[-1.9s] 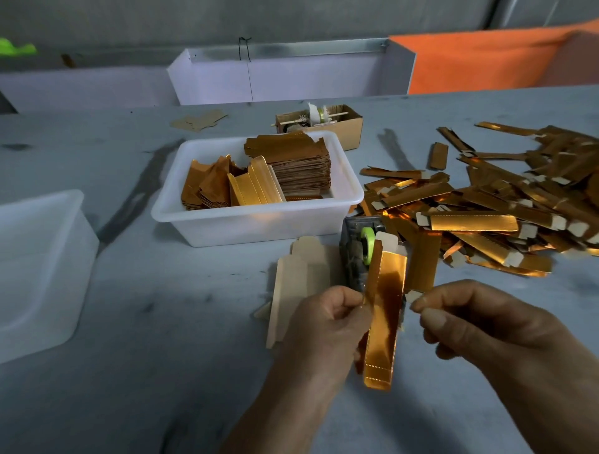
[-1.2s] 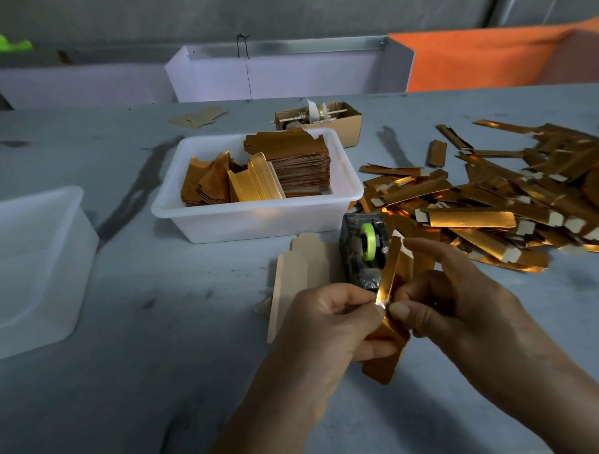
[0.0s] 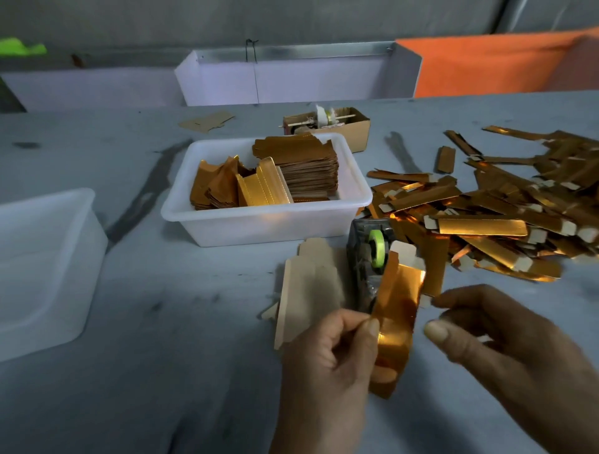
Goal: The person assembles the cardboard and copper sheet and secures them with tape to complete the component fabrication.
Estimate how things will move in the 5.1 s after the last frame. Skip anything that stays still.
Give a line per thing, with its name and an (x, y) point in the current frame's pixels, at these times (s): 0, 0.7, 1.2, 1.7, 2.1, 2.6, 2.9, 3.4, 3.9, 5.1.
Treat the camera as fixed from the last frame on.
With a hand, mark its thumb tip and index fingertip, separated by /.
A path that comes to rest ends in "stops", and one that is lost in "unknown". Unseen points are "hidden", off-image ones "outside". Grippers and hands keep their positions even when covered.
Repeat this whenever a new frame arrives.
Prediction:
copper foil cardboard box blank: (396, 320) (390, 351) (452, 272) (507, 201) stops
copper foil cardboard box blank: (307, 295) (307, 295) (306, 308) (331, 317) (340, 327) (384, 311) (367, 309) (359, 303) (376, 343) (403, 362)
left hand: (377, 318)/(392, 322) (363, 338)/(357, 318) (301, 313)/(278, 293) (294, 315)/(287, 288) (312, 320)/(321, 309) (277, 292)/(282, 271) (372, 318)/(369, 298) (368, 311)/(380, 309) (365, 328)/(362, 340) (392, 362)/(378, 355)
right hand: (436, 327)/(429, 307) (405, 352)/(391, 360) (511, 264)/(490, 247) (361, 349)/(356, 313) (349, 349)/(338, 329) (406, 345)/(392, 318) (385, 338)/(379, 335) (360, 330)/(351, 313) (366, 324)/(369, 329) (365, 340)/(362, 337)

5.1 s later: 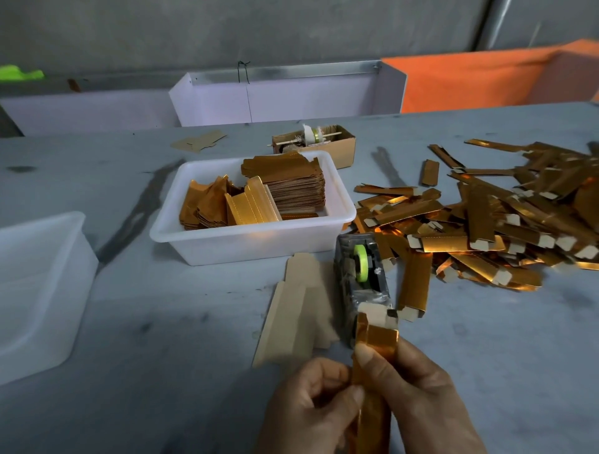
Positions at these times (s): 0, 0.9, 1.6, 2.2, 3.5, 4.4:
copper foil cardboard box blank: (375, 379) (354, 329) (378, 327) (375, 347) (387, 338) (413, 294)
left hand: (372, 378)/(360, 372) (347, 315)/(355, 309) (364, 304)/(367, 311) (369, 323)/(374, 324) (374, 354)/(385, 362) (289, 301)/(283, 292)
right hand: (346, 357)/(343, 354) (375, 279)/(370, 293) (376, 328)/(373, 322) (414, 343)/(391, 331) (357, 362)/(387, 265) (427, 292)/(406, 281)

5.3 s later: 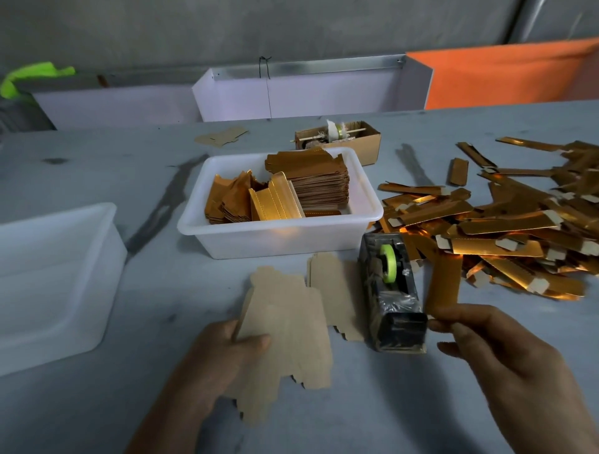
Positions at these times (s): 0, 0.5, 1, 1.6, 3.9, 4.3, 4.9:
copper foil cardboard box blank: (281, 339) (315, 351) (342, 338) (363, 354) (376, 362) (364, 362) (397, 378)
left hand: (268, 338)/(270, 334) (327, 335)/(327, 315) (367, 338)/(350, 311) (362, 341)/(365, 333) (398, 399)/(375, 384) (353, 350)/(350, 359) (389, 357)/(394, 370)
right hand: (449, 327)/(430, 317) (360, 373)/(333, 347) (371, 352)/(368, 314) (357, 349)/(374, 306) unknown

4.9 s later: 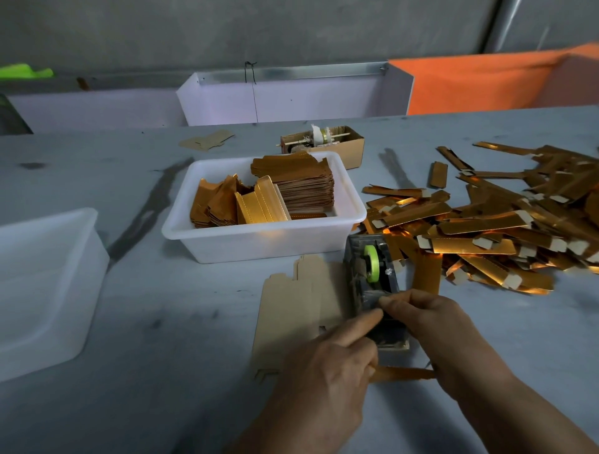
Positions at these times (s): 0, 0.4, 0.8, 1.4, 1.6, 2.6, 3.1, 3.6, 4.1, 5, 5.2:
copper foil cardboard box blank: (379, 374) (376, 378) (388, 374) (379, 353) (370, 346) (384, 345) (385, 341) (368, 359) (373, 375) (380, 374) (374, 377)
left hand: (372, 354)/(378, 367) (366, 357)/(377, 364) (372, 361)/(386, 368) (372, 326)/(369, 331) (361, 325)/(365, 330) (382, 336)/(388, 325) (370, 326)/(381, 331) (349, 336)/(358, 350) (350, 355)/(356, 362) (367, 350)/(366, 357) (362, 356)/(368, 372)
right hand: (383, 299)/(377, 309) (391, 308)/(392, 326) (386, 329)/(386, 340) (482, 315)/(470, 321) (488, 382)/(422, 328) (395, 348)/(387, 272) (375, 334)/(384, 256) (387, 358)/(416, 277) (371, 360)/(363, 353) (367, 367)/(364, 352) (376, 382)/(359, 362)

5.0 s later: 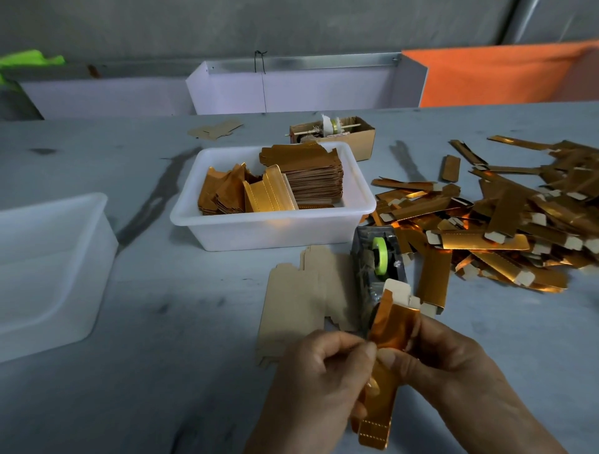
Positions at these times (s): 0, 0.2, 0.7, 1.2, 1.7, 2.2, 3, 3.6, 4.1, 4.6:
copper foil cardboard box blank: (387, 363) (381, 366) (436, 306) (481, 258) stops
copper foil cardboard box blank: (292, 307) (292, 307) (291, 302) (299, 303) (347, 299) (356, 331) (340, 324) (354, 343) (357, 339) (369, 371)
left hand: (374, 340)/(373, 347) (368, 345)/(375, 362) (307, 313)/(276, 280) (294, 309)/(271, 268) (370, 370)/(326, 289) (365, 334)/(360, 311) (340, 324)/(360, 314) (362, 345)/(353, 321) (368, 327)/(367, 328) (377, 346)/(385, 330)
right hand: (374, 357)/(370, 342) (383, 372)/(366, 352) (515, 247)/(511, 234) (382, 321)/(370, 301) (360, 332)/(335, 310) (368, 356)/(346, 328) (334, 363)/(334, 317) (367, 325)/(369, 321) (379, 336)/(372, 323) (378, 330)/(359, 326)

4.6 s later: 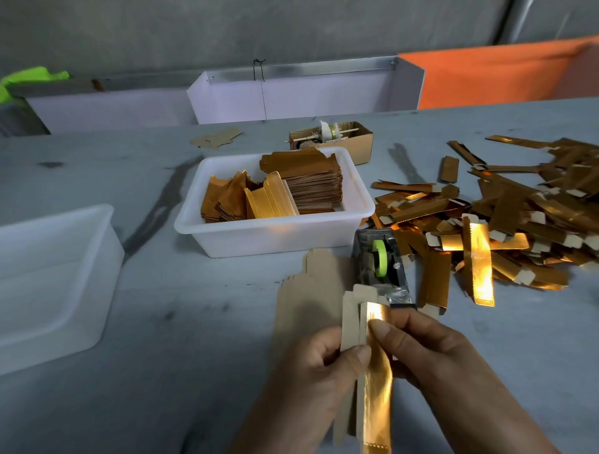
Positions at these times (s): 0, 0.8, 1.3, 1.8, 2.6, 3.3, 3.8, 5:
copper foil cardboard box blank: (367, 370) (375, 343) (382, 365) (338, 328) (396, 363) (404, 360) (405, 351) (390, 336)
left hand: (377, 347)/(385, 331) (324, 342)/(340, 376) (372, 379)/(370, 379) (327, 323)/(335, 325) (390, 350)/(387, 362) (388, 346)/(400, 350) (395, 336)/(402, 342) (389, 313)/(402, 316)
right hand: (377, 331)/(360, 328) (363, 338)/(357, 342) (377, 332)/(363, 327) (433, 277)/(416, 291) (393, 279)/(387, 290) (403, 313)/(405, 325) (442, 305)/(442, 311) (389, 307)/(396, 242)

